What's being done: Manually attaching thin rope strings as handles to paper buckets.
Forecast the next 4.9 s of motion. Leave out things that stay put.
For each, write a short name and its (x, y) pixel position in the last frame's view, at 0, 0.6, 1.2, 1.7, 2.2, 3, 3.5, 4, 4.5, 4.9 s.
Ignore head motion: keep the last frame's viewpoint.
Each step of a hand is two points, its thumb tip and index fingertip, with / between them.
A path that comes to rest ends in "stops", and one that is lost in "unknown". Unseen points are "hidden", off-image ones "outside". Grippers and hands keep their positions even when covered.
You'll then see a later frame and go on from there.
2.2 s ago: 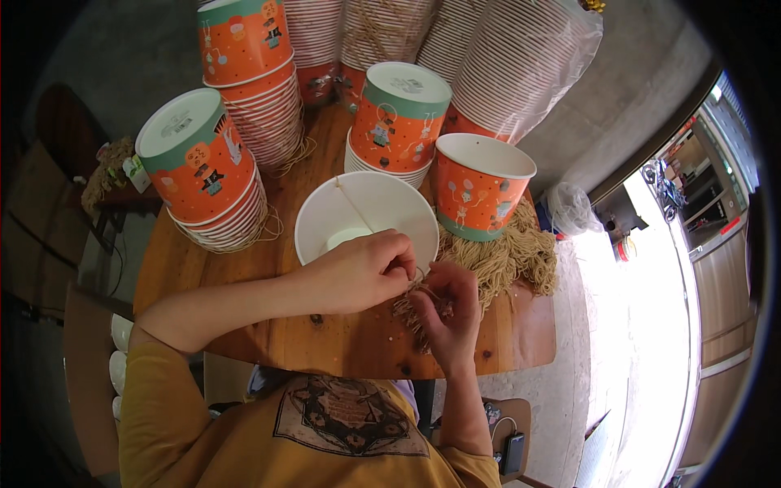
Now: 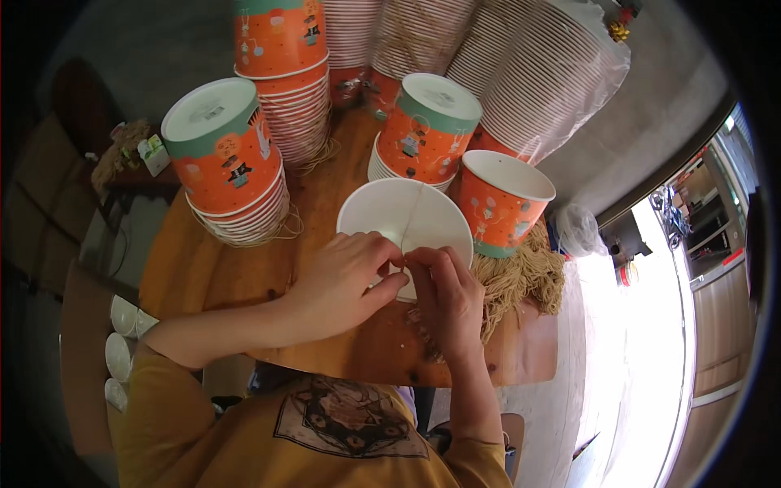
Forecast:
orange paper bucket with green band: (404, 232) (409, 230) (285, 265) (217, 65) (219, 144) stops
orange paper bucket with green band: (503, 204) (503, 204) (503, 204) (503, 204) (503, 204) (506, 203) (436, 217) (381, 211) stops
thin tan rope string: (403, 242) (412, 246) (376, 227) (264, 179) hidden hidden hidden hidden hidden hidden
thin tan rope string: hidden hidden hidden hidden hidden hidden hidden hidden (480, 290) (405, 311)
left hand: (394, 283)/(391, 271) (379, 297)/(387, 286) (238, 253)/(229, 177) (106, 158)/(106, 132) (137, 149)/(152, 126) (464, 205)/(485, 172) (393, 257)/(414, 247) (341, 263)/(364, 250) (459, 304)/(461, 295) (379, 321)/(380, 324)
right hand: (415, 265)/(417, 259) (426, 250)/(428, 245) (374, 264)/(380, 264) (311, 82)/(303, 109) (278, 161)/(277, 182) (464, 301)/(464, 295) (506, 294)/(505, 286) (497, 293)/(497, 286) (472, 297)/(475, 287) (440, 304)/(442, 289)

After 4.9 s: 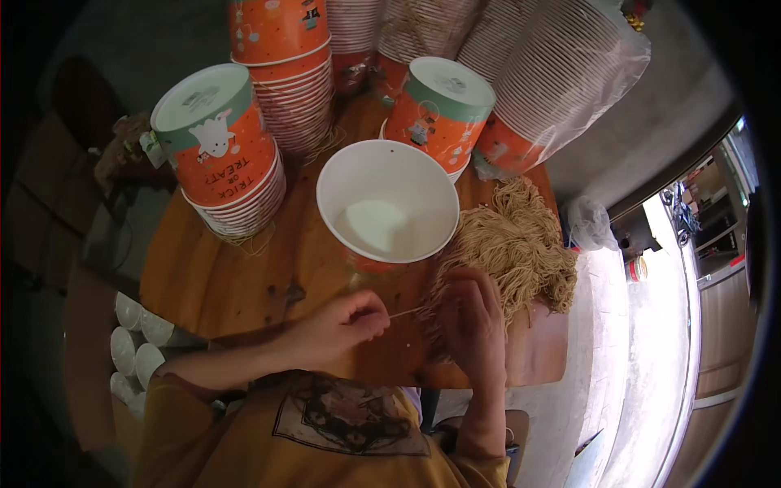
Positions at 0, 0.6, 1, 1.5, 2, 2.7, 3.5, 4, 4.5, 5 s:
orange paper bucket with green band: (387, 206) (387, 206) (387, 206) (389, 205) (384, 205) (366, 217) (352, 226) (347, 229) (358, 237) (360, 234)
thin tan rope string: (412, 311) (435, 307) (432, 312) (392, 276) (400, 264) (403, 273) (401, 257) (416, 258) (429, 272) (435, 264)
left hand: (385, 321)/(385, 324) (364, 306)/(353, 308) (364, 319)/(355, 314) (361, 256)/(370, 244) (371, 257)/(392, 242) (397, 264)/(400, 261) (390, 275)/(413, 246) (401, 263)/(408, 256) (415, 286)/(419, 284) (427, 282)/(425, 286)
right hand: (449, 304)/(451, 289) (376, 316)/(381, 307) (377, 316)/(382, 314) (388, 281)/(403, 284) (396, 267)/(410, 273) (399, 274)/(416, 276) (401, 264)/(396, 269) (424, 284)/(427, 270) (451, 235)/(434, 226) (463, 244)/(451, 232)

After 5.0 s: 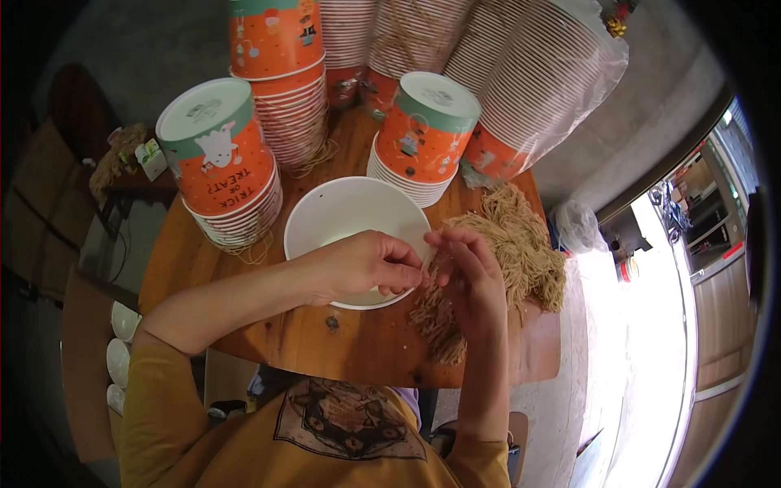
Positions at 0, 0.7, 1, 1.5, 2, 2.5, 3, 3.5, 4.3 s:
orange paper bucket with green band: (358, 240) (368, 237) (366, 228) (372, 233) (367, 223) (374, 226) (378, 226) (382, 216) (388, 217)
left hand: (423, 283)/(421, 288) (411, 289)/(410, 283) (422, 268)/(416, 260) (420, 267)/(421, 260) (415, 272)/(437, 257) (416, 269)/(439, 242) (406, 275)/(411, 262) (421, 276)/(421, 264) (413, 264)/(418, 255)
right hand: (456, 247)/(444, 236) (428, 284)/(434, 282) (427, 282)/(433, 282) (422, 289)/(428, 280) (423, 280)/(433, 264) (426, 273)/(429, 268) (429, 275)/(431, 273) (432, 277)/(435, 270) (426, 270)/(431, 269)

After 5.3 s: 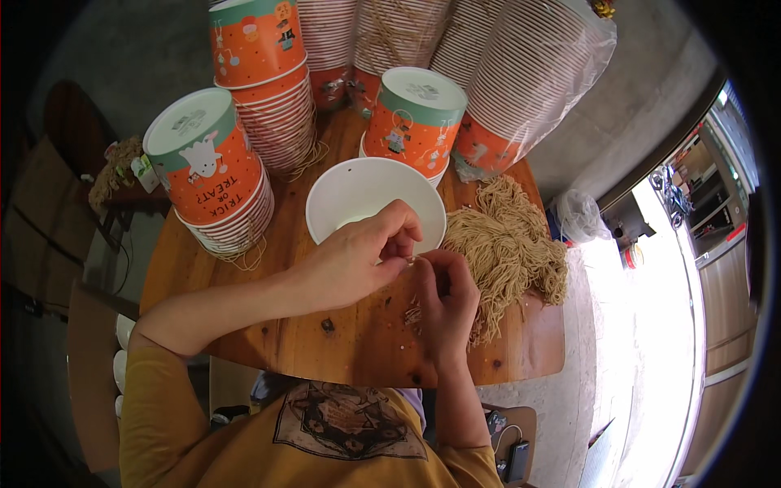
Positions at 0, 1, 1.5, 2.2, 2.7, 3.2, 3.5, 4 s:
left hand: (401, 264)/(409, 239) (404, 265)/(418, 230) (407, 264)/(426, 233) (400, 258)/(401, 248) (400, 257)/(404, 247) (405, 262)/(416, 249) (405, 263)/(407, 249) (408, 269)/(408, 257)

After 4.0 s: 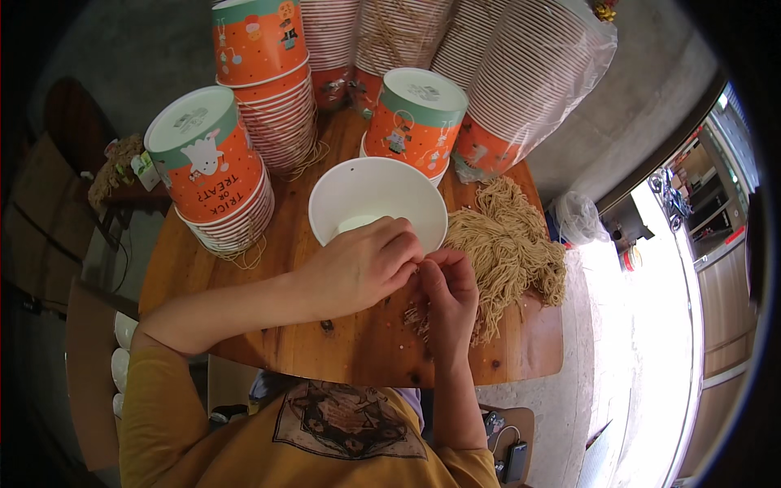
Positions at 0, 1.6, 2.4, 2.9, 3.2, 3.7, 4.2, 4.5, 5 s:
thin tan rope string: (422, 260) (417, 261) (420, 261) (424, 262) (424, 263) (432, 248) (439, 257) (434, 260) (433, 249)
left hand: (409, 269)/(409, 257) (405, 260)/(399, 257) (410, 258)/(405, 254) (408, 269)/(405, 260) (408, 264)/(406, 256) (417, 253)/(419, 249) (425, 263)/(428, 260) (421, 265)/(425, 262) (435, 271)/(429, 267)
right hand: (427, 263)/(426, 262) (422, 265)/(429, 263) (425, 267)/(430, 265) (439, 261)/(440, 260) (449, 266)/(448, 263) (449, 261)/(447, 253) (454, 260)/(450, 253) (450, 260)/(448, 250) (450, 243)/(443, 233)

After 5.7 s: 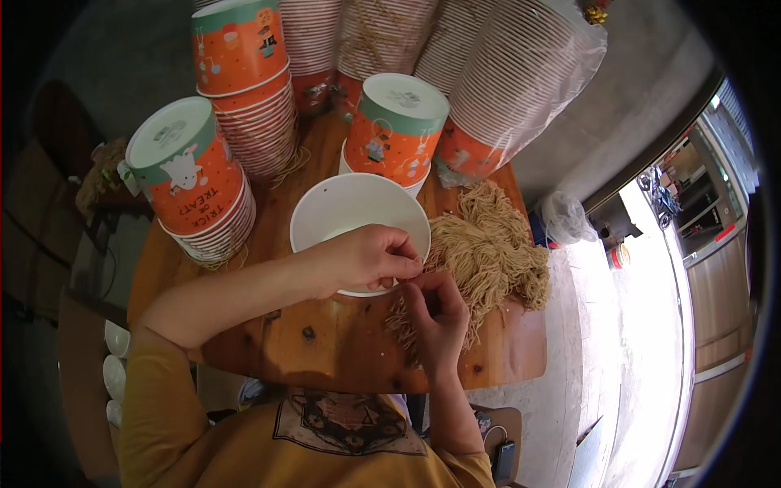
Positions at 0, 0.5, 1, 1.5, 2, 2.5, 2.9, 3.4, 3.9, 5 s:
thin tan rope string: (405, 279) (407, 272) (415, 263) (408, 268) (412, 270) (417, 270) (427, 278) stops
left hand: (421, 268)/(416, 270) (414, 264)/(413, 263) (405, 270)/(416, 249) (394, 272)/(403, 259) (398, 265)/(398, 257) (407, 272)/(412, 250) (411, 276)/(414, 244) (412, 277)/(415, 240) (413, 277)/(416, 244) (412, 281)/(418, 250)
right hand: (410, 285)/(415, 290) (412, 281)/(410, 278) (414, 273)/(423, 263) (414, 272)/(422, 270) (411, 276)/(421, 273) (416, 276)/(426, 272) (426, 278)/(439, 273) (427, 281)/(435, 267) (425, 282)/(430, 272) (431, 277)/(426, 278)

